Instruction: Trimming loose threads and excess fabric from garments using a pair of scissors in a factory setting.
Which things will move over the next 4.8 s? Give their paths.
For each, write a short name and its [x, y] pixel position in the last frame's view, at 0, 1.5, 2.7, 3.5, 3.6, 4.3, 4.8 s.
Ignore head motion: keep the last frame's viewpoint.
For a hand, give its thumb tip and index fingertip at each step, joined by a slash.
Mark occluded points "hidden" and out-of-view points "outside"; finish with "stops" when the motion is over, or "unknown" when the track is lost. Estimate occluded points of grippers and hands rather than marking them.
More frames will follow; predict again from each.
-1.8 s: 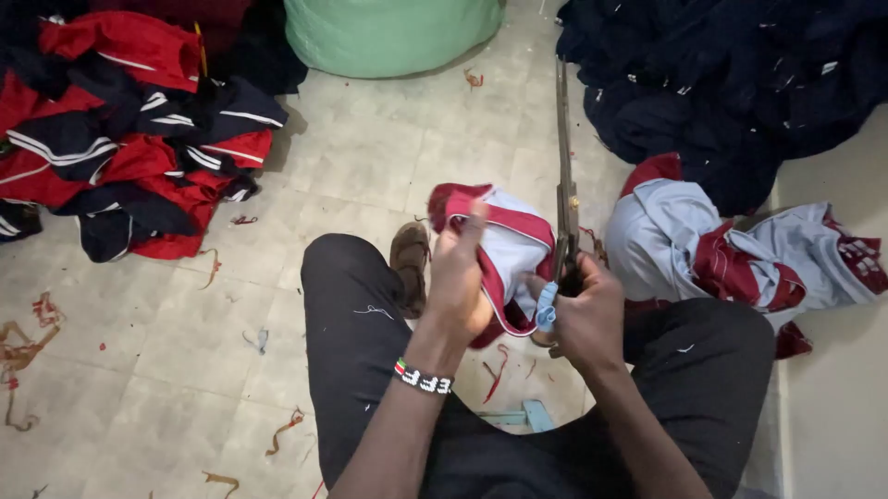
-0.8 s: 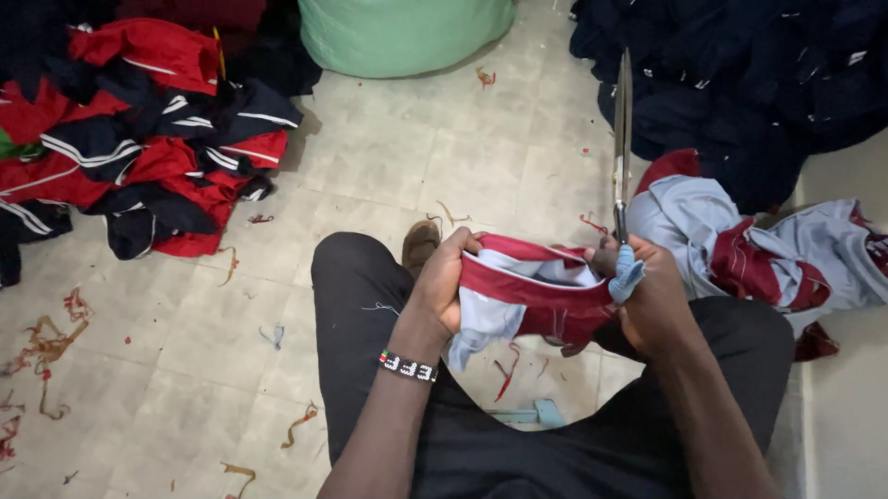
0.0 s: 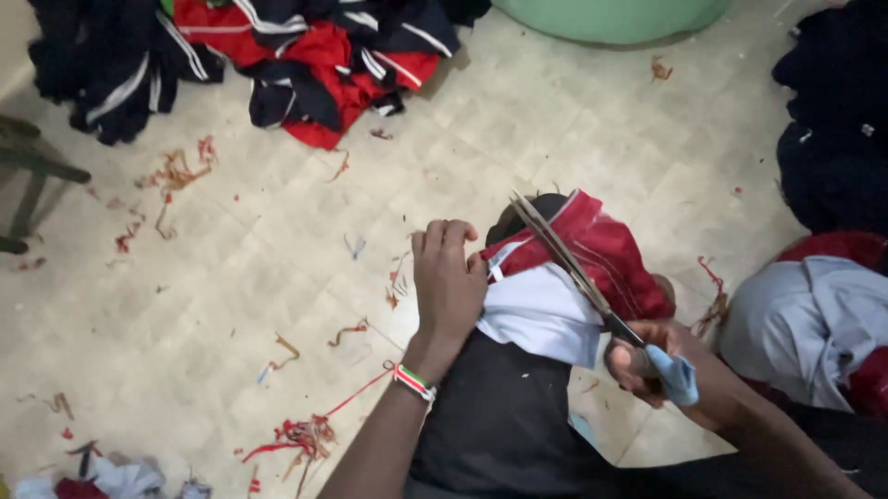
large metal scissors with blue-wrapped handle: [590, 294] [646, 236] [818, 199] [658, 224] [647, 224] [867, 189] outside
light blue shirt with maroon sleeves: [562, 284] [550, 274] [582, 266] [547, 260] [549, 259] [673, 267] [742, 198]
left hand: [470, 258]/[474, 240] [514, 290]/[495, 265] [600, 221]/[617, 206] [441, 171]/[450, 164] [469, 151]/[471, 140] [672, 218]/[654, 210] [811, 81]/[780, 116]
right hand: [609, 352]/[625, 371] [591, 311]/[641, 288] [695, 271]/[736, 278] [609, 277]/[637, 282] [601, 279]/[630, 283] [794, 234]/[818, 265] outside

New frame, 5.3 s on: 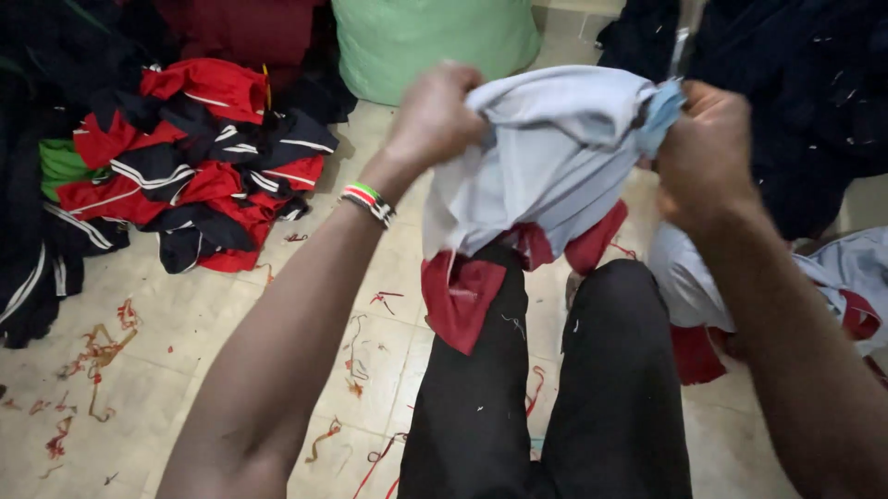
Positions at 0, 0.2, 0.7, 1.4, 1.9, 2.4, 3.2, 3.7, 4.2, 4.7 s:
large metal scissors with blue-wrapped handle: [680, 53] [743, 21] outside [763, 7] [589, 329] [572, 485] stops
light blue shirt with maroon sleeves: [534, 166] [558, 143] [604, 87] [599, 90] [506, 177] [563, 181] [609, 204] [602, 230] [676, 343] [556, 337]
left hand: [476, 136]/[485, 112] [427, 72]/[448, 74] outside outside [512, 87]/[493, 116] [557, 173]/[544, 181] [644, 383]/[654, 372] [564, 275]/[576, 263] [405, 259]/[422, 228] [344, 331]/[348, 335]
right hand: [634, 107]/[640, 103] [692, 71]/[700, 77] [733, 36]/[738, 44] [719, 58]/[721, 65] [685, 358]/[686, 359] [610, 430]/[616, 429] [595, 198]/[596, 202] [671, 270]/[663, 274] [722, 313]/[703, 320] [789, 278]/[766, 257]

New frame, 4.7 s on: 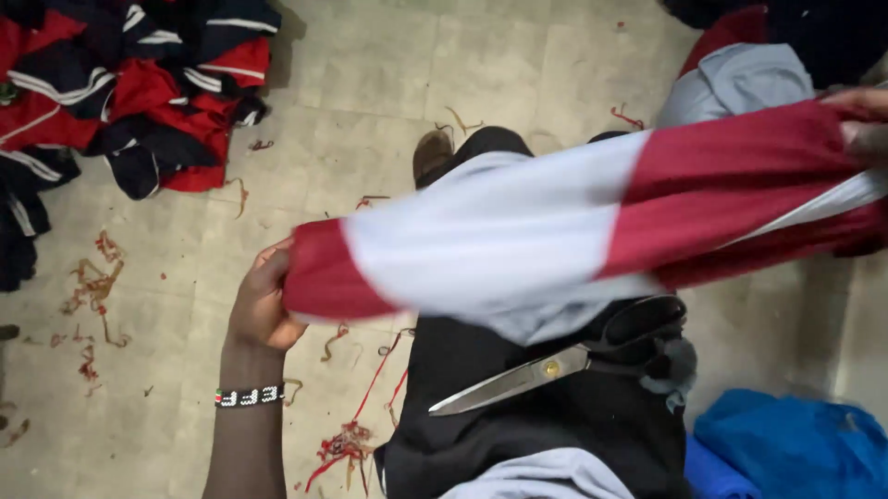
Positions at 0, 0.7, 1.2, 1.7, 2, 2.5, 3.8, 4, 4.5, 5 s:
light blue shirt with maroon sleeves: [555, 236] [507, 245] [513, 215] outside outside outside hidden hidden hidden hidden
light blue shirt with maroon sleeves: [844, 145] [844, 145] [844, 145] [844, 145] [855, 127] outside [613, 83] [638, 112] [562, 202] [508, 214]
left hand: [310, 252]/[315, 256] [452, 164]/[450, 172] [406, 165]/[395, 193] [550, 136]/[548, 107] [545, 185]/[543, 169] [652, 172]/[648, 170] [562, 166]/[558, 144] [580, 197]/[564, 183] [471, 142]/[483, 168] [488, 281]/[460, 206]
right hand: [839, 135]/[813, 111] [551, 144]/[538, 171] [567, 289]/[562, 134] outside [812, 179]/[869, 166] outside [661, 10]/[627, 11] [651, 107]/[648, 58] [623, 100]/[635, 92] [592, 247]/[584, 242]

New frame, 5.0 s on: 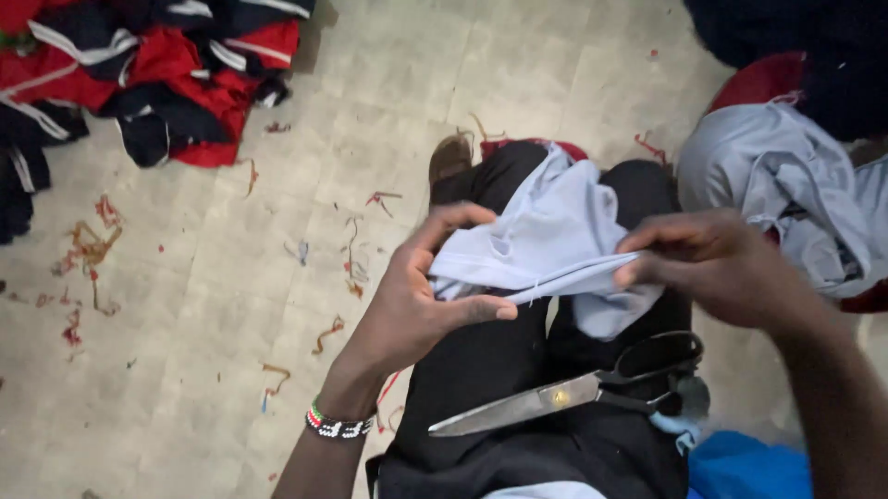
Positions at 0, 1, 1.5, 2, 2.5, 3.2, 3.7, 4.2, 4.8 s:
large metal scissors with blue-wrapped handle: [569, 395] [569, 395] [569, 395] [593, 388] [624, 379] [639, 366] [620, 394] [634, 409] [601, 397]
light blue shirt with maroon sleeves: [548, 243] [531, 305] [569, 299] [573, 303] [569, 308] [563, 314] [554, 310] [541, 311] [544, 309]
left hand: [517, 310]/[493, 226] [487, 276]/[486, 255] [483, 258]/[493, 264] [514, 258]/[521, 254] [465, 284]/[474, 287] [488, 264]/[493, 270] [455, 294]/[468, 298] [416, 290]/[423, 290] [421, 293]/[429, 293]
right hand: [620, 282]/[611, 274] [635, 400]/[613, 375] [727, 426]/[687, 373] unknown

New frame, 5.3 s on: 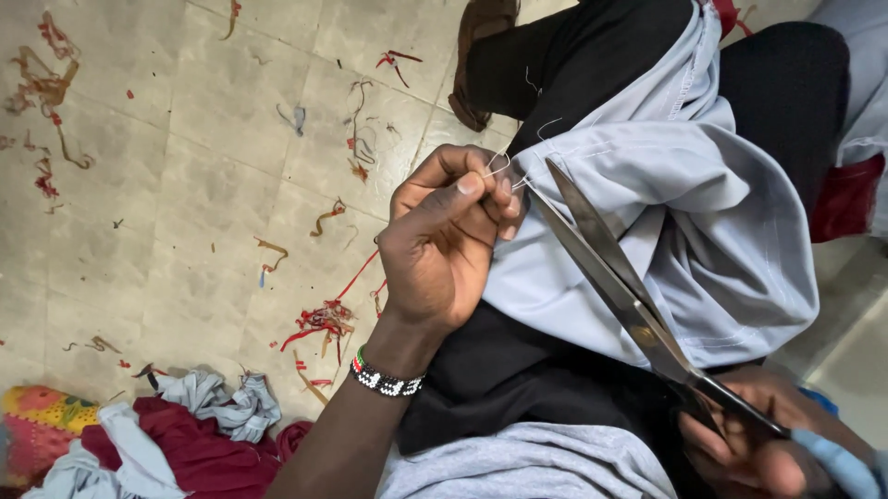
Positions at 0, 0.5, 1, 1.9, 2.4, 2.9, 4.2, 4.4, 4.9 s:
large metal scissors with blue-wrapped handle: [648, 337] [693, 280] [674, 274] [649, 314] [807, 104] outside [591, 384] [581, 361] [580, 335]
light blue shirt with maroon sleeves: [659, 229] [633, 233] [633, 233] [648, 227] [637, 243] [617, 196] [555, 180] [558, 171] [550, 169]
left hand: [473, 184]/[483, 185] [412, 116]/[360, 68] [510, 124]/[527, 131] [518, 149]/[530, 159] [525, 243]/[495, 213] [386, 106]/[386, 151] [466, 247]/[473, 245] [468, 251]/[476, 246] [431, 205]/[418, 169]
right hand: [788, 472]/[725, 456] [771, 374]/[745, 390] [775, 402]/[733, 404] [780, 456]/[745, 449] [738, 240]/[856, 228] [861, 372]/outside [749, 473]/[713, 449] [721, 440]/[696, 421] [724, 434]/[693, 412]

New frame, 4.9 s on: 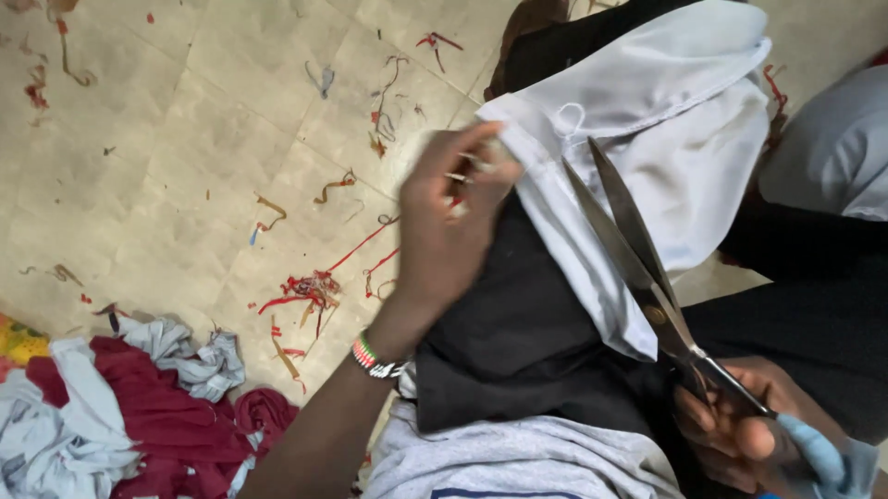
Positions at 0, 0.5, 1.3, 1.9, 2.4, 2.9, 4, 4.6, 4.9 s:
large metal scissors with blue-wrapped handle: [659, 316] [633, 316] [686, 318] [638, 74] outside outside [813, 209] [814, 196] [804, 180]
light blue shirt with maroon sleeves: [645, 152] [607, 136] [615, 125] [622, 142] outside [751, 71] outside [747, 10] [747, 14]
left hand: [511, 168]/[504, 129] [504, 154]/[507, 159] [525, 130]/[535, 138] [592, 169]/[560, 157] outside [787, 22]/[788, 18] [753, 1]/[693, 1] [773, 48]/[773, 37] [764, 68]/[780, 33]
right hand: [749, 441]/[706, 421] [727, 443]/[696, 426] [778, 433]/[730, 432] [633, 190]/[657, 175] outside [764, 167]/[804, 167] [741, 299]/[818, 308] [751, 294]/[833, 296] [745, 283]/[832, 279]

